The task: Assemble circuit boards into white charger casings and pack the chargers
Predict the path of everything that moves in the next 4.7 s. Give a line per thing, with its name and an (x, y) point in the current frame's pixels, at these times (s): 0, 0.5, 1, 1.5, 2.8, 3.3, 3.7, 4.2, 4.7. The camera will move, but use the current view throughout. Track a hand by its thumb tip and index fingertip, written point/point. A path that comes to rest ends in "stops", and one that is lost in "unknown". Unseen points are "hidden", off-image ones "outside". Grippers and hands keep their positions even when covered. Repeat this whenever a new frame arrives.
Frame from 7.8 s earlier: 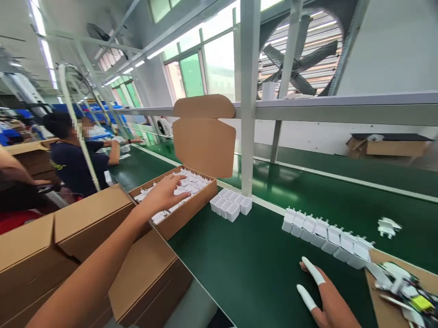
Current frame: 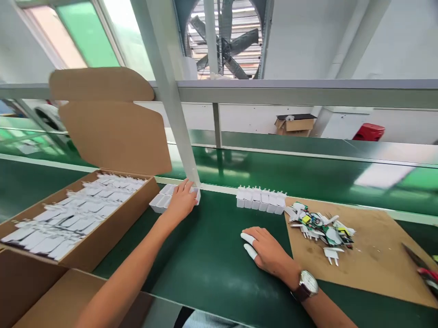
white charger casing: (194, 196) (228, 214) (227, 214) (228, 216) (230, 226) stops
circuit board with white plug: hidden (309, 221) (323, 218) (259, 246) (241, 225) stops
left hand: (196, 201)/(196, 201) (230, 221)/(228, 223) (228, 224)/(228, 225) (229, 224)/(229, 225) (235, 236)/(234, 208) (236, 235)/(236, 208) stops
right hand: (248, 245)/(240, 238) (309, 226)/(301, 211) (321, 217)/(316, 201) (281, 237)/(268, 228) (249, 235)/(243, 216) (250, 239)/(242, 217) stops

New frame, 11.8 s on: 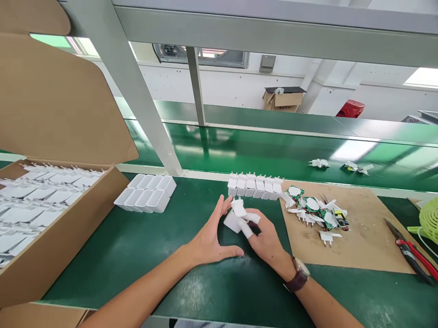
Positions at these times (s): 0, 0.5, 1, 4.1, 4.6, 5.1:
white charger casing: (233, 221) (238, 227) (238, 225) hidden (229, 221) (222, 223)
circuit board with white plug: (238, 210) (234, 216) (233, 216) hidden (228, 211) (222, 212)
circuit board with white plug: (319, 163) (319, 163) (319, 163) (328, 183) (331, 202) (331, 202)
circuit board with white plug: (355, 168) (355, 168) (355, 168) (345, 185) (359, 213) (356, 215)
left hand: (242, 252)/(222, 197) (236, 236)/(232, 211) (236, 235)/(231, 210) unknown
right hand: (240, 224)/(237, 216) (242, 220)/(234, 219) (240, 221)/(232, 221) (341, 192)/(342, 189) (336, 199)/(327, 191) (231, 231)/(218, 217)

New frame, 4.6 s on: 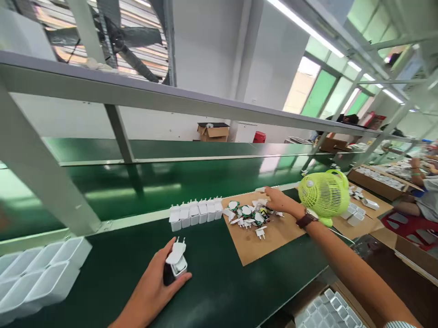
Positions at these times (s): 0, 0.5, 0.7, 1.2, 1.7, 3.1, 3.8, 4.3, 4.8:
white charger casing: (179, 265) (170, 270) (169, 266) (176, 259) (182, 263) (175, 257) (177, 266) (180, 265) (182, 262)
circuit board with white plug: (177, 254) (169, 258) (170, 253) (178, 249) (179, 250) (188, 240) (177, 260) (181, 261) (183, 259)
left hand: (185, 266)/(174, 238) (179, 277)/(170, 247) (176, 272)/(159, 239) (180, 275)/(154, 240) (183, 274)/(164, 244) (178, 268)/(167, 240) (176, 274)/(176, 244) (179, 270)/(182, 263) (178, 268)/(183, 259)
right hand: (260, 204)/(254, 200) (182, 275)/(164, 264) (184, 266)/(169, 257) (189, 262)/(176, 257) (187, 254)/(180, 254) (188, 254)/(182, 248) (184, 271)/(178, 252) (184, 272)/(182, 247) (185, 270)/(182, 246)

